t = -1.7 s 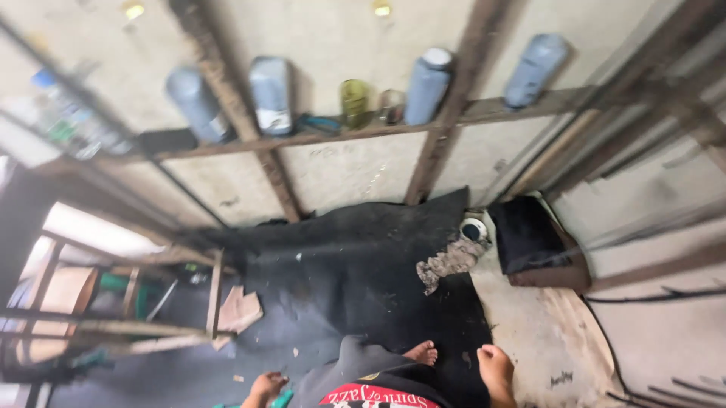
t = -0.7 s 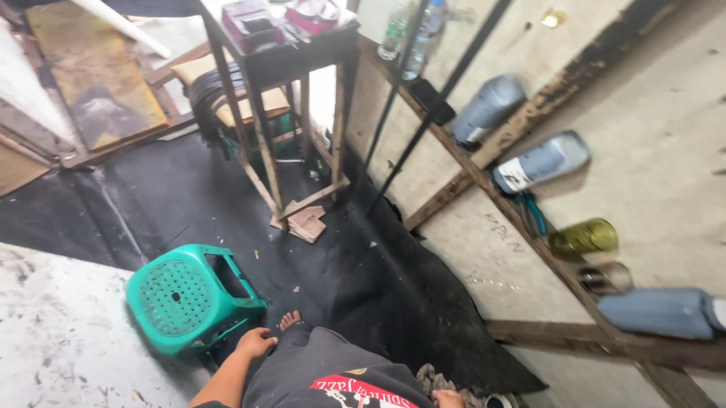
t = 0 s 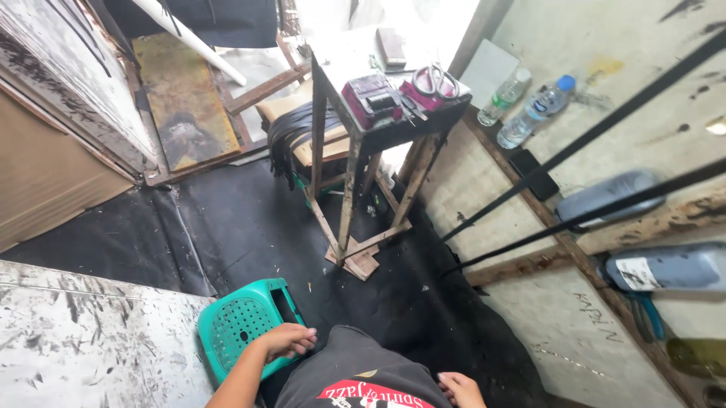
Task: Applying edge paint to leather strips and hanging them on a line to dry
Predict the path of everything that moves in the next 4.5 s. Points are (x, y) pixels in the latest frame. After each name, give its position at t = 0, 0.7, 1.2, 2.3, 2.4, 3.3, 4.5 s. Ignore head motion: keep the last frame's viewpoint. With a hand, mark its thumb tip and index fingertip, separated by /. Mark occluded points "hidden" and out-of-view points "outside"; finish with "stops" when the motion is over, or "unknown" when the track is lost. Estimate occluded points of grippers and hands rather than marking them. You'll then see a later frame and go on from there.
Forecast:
black leather strip: hidden hidden hidden hidden hidden (297, 102) (282, 111)
left hand: (316, 329)/(315, 342) (298, 286)/(299, 287) (298, 266)/(302, 267) (292, 116)/(291, 112) (290, 116)/(290, 114) (287, 114)/(289, 119) (263, 71)/(267, 73)
right hand: (441, 375)/(438, 377) (409, 275)/(417, 282) (401, 281)/(401, 284) (332, 285)/(335, 291) (331, 283)/(330, 288) (323, 255)/(323, 260) (353, 237)/(360, 248)

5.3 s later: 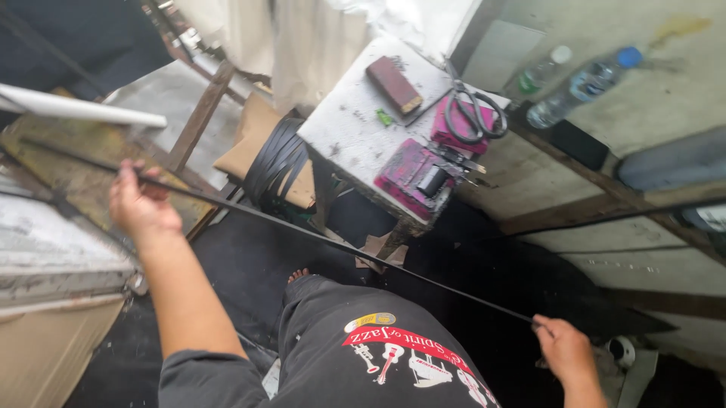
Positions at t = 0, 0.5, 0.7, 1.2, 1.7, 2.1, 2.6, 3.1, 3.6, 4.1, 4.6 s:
black leather strip: (306, 235) (385, 289) (424, 283) (455, 283) (471, 275) (454, 264) (445, 267) (436, 273) (436, 270) (427, 251) (425, 254)
left hand: (127, 166)/(129, 167) (214, 265)/(208, 277) (278, 261)/(272, 251) (411, 294)/(418, 293) (428, 287)/(435, 273) (423, 272)/(428, 259) (427, 283)/(430, 247) (422, 249)/(420, 237) (410, 233)/(424, 232) (414, 244)/(421, 236) (413, 241)/(419, 241)
right hand: (539, 328)/(535, 316) (570, 297)/(580, 288) (518, 271)/(517, 273) (492, 254)/(521, 243) (520, 221)/(517, 213) (476, 201)/(494, 193) (464, 208)/(479, 201) (423, 253)/(434, 259) (438, 254)/(435, 261) (437, 255)/(424, 265) (433, 260)/(422, 267)

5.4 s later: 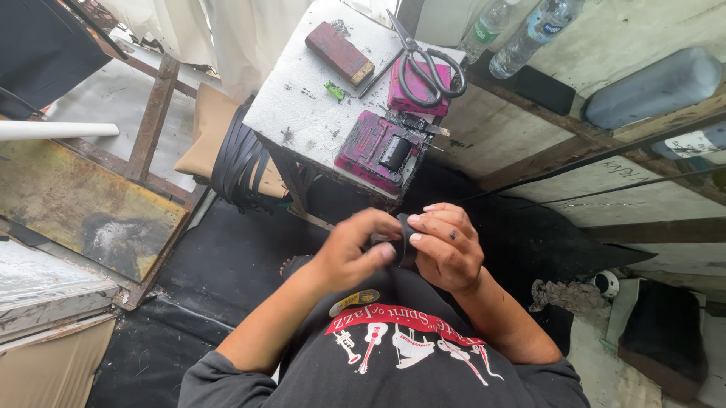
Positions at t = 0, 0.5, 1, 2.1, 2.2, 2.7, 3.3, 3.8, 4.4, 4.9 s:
black leather strip: (405, 240) (377, 198) (331, 155) (319, 131) (314, 127) (284, 94) (293, 94) (274, 93) (278, 97) (283, 97)
left hand: (391, 247)/(401, 227) (325, 227)/(322, 200) (296, 170)/(293, 151) (274, 131)/(273, 115) (266, 126)/(264, 110) (222, 83)/(221, 69) (243, 88)/(250, 73) (358, 130)/(370, 130) (366, 136)/(379, 137) (369, 138)/(381, 138)
right hand: (416, 233)/(408, 240) (480, 148)/(477, 149) (403, 146)/(404, 143) (391, 143)/(393, 137) (393, 142)/(392, 133) (393, 141)/(383, 132) (385, 137)/(374, 130) (381, 137)/(380, 141) (393, 141)/(394, 150) (416, 150)/(410, 157)

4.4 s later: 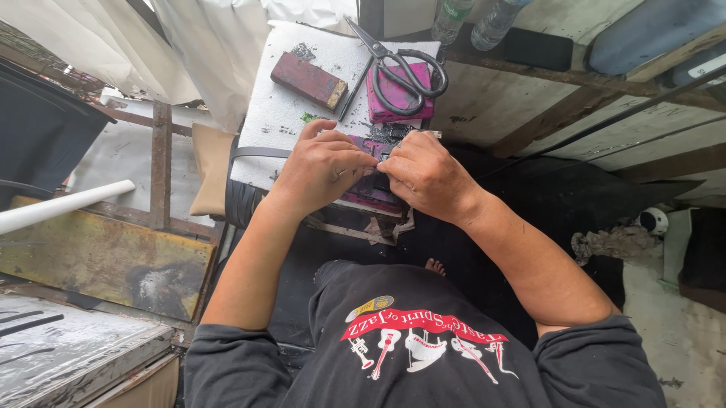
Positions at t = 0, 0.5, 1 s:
right hand: (387, 165)/(390, 174) (412, 169)/(408, 177) (452, 179)/(448, 187)

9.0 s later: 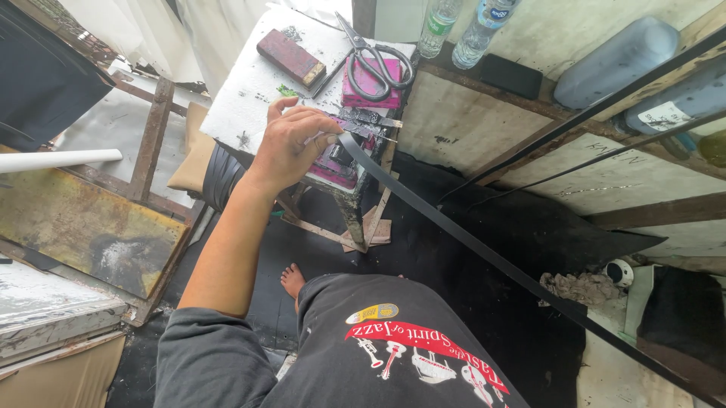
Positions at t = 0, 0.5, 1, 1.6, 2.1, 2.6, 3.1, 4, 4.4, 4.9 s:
black leather strip: (499, 263) (521, 292) (549, 308) (540, 326) (627, 375) outside outside outside outside outside
left hand: (338, 135)/(341, 131) (362, 144)/(362, 140) (413, 152)/(402, 158) (613, 222)/(551, 228) outside outside outside outside unknown

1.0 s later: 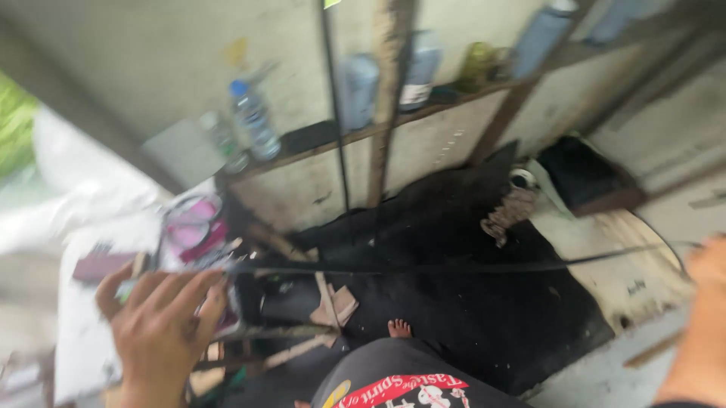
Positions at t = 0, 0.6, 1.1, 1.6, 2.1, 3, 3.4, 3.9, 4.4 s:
black leather strip: (454, 270) (452, 291) (537, 268) (660, 240) (719, 257) outside outside outside outside
left hand: (219, 277)/(219, 286) (367, 220)/(345, 250) (594, 170)/(572, 176) outside outside outside outside outside outside
right hand: (690, 247)/(702, 242) (602, 282)/(597, 280) (641, 266)/(636, 268) outside outside outside outside outside outside

